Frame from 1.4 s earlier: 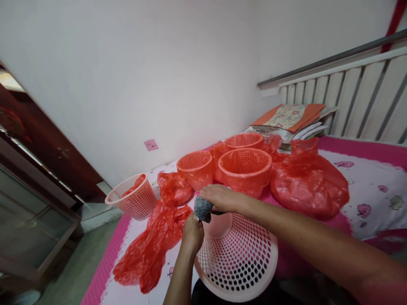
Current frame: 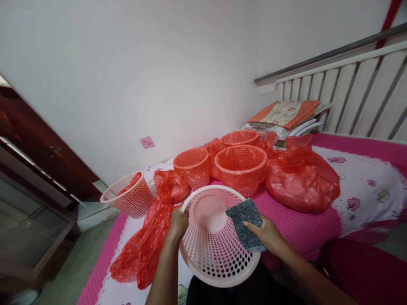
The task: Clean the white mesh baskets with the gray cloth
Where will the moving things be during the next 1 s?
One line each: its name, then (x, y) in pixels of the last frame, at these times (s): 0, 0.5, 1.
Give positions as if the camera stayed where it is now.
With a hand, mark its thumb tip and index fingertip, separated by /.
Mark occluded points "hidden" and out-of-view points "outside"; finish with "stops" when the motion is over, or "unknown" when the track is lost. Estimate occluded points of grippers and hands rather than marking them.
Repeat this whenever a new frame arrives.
white mesh basket: (219, 236) (215, 231) (211, 218)
left hand: (191, 210)/(195, 206) (188, 212)/(192, 208) (189, 218)/(188, 213)

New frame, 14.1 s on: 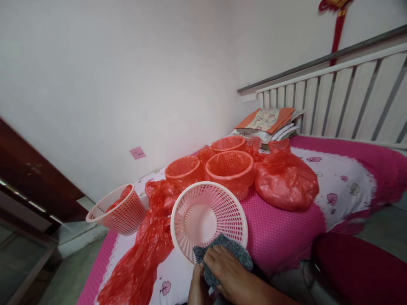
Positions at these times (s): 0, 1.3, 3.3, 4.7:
white mesh basket: (208, 224) (206, 229) (208, 228) (225, 249)
gray cloth: (223, 257) (231, 253) (221, 259) (209, 202)
left hand: (199, 259)/(204, 259) (186, 258)/(188, 261) (185, 242)/(185, 250) (190, 238)/(188, 226)
right hand: (215, 280)/(203, 266) (211, 270)/(208, 268) (212, 248)/(211, 252) (183, 228)/(186, 228)

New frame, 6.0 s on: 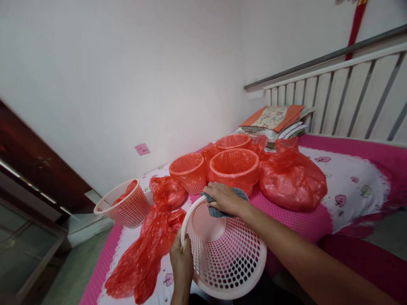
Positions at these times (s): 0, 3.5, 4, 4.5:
gray cloth: (225, 202) (237, 244) (233, 253) (235, 251)
right hand: (209, 203)/(206, 197) (229, 231)/(227, 223) (234, 231)/(230, 224) (231, 233)/(230, 228)

